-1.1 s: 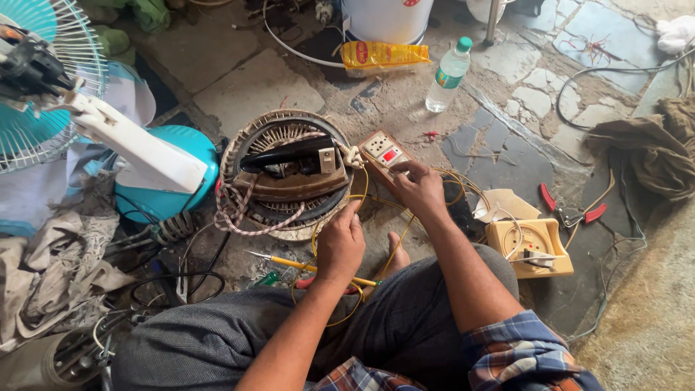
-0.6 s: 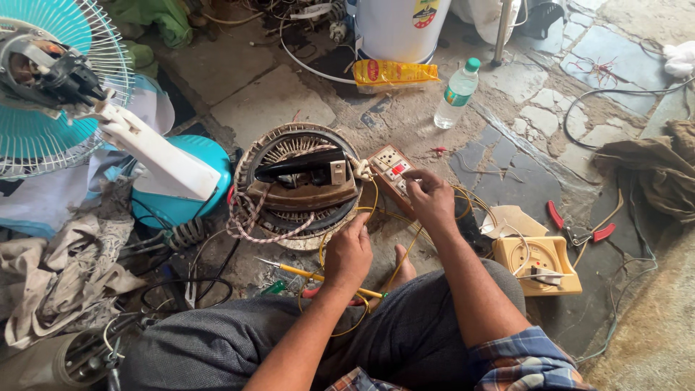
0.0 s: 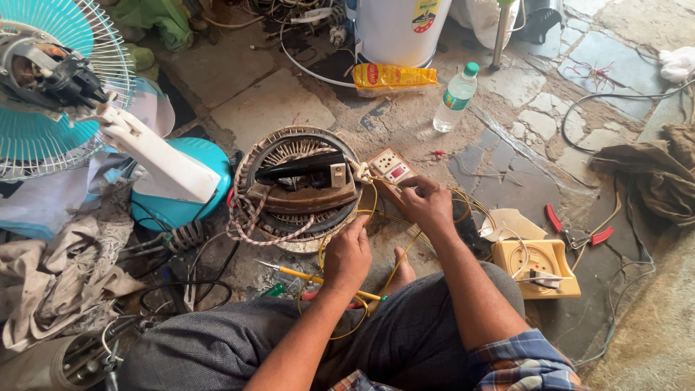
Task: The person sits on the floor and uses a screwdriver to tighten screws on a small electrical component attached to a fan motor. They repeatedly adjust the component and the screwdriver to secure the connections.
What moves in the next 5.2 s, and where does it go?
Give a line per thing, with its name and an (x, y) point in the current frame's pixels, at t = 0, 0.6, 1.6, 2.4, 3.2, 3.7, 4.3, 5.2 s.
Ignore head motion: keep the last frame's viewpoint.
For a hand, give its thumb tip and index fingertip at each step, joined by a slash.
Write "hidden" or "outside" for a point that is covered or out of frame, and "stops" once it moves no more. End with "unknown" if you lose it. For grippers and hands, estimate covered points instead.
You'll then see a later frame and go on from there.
thin yellow wire: (370, 215) (370, 215) (377, 211) (297, 150) (322, 149) (372, 218) (378, 210) (381, 215)
left hand: (364, 228)/(367, 216) (363, 228)/(366, 214) (371, 227)/(373, 212) (327, 174)/(306, 152) (336, 174)/(323, 161) (375, 221)/(375, 228) (387, 217)/(383, 224) (386, 218)/(384, 225)

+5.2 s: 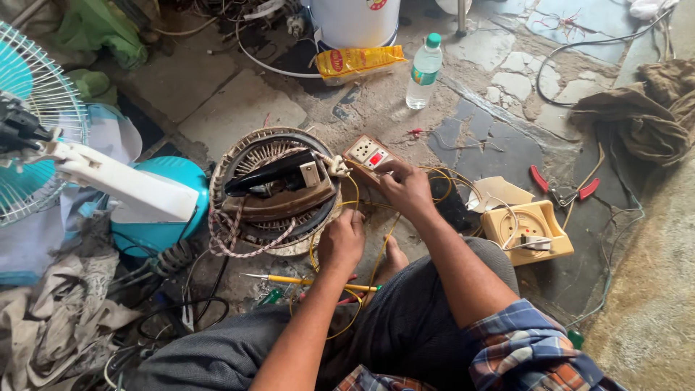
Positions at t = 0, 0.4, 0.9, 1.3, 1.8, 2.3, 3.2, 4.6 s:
thin yellow wire: (355, 210) (323, 213) (323, 221) (344, 205) (347, 203) (272, 143) (347, 205) (346, 199)
left hand: (359, 213)/(360, 219) (330, 228)/(330, 212) (325, 232)/(323, 227) (344, 214)/(342, 214) (347, 209)/(345, 212) (310, 184)/(263, 140) (348, 215)/(345, 209) (347, 207)/(346, 201)

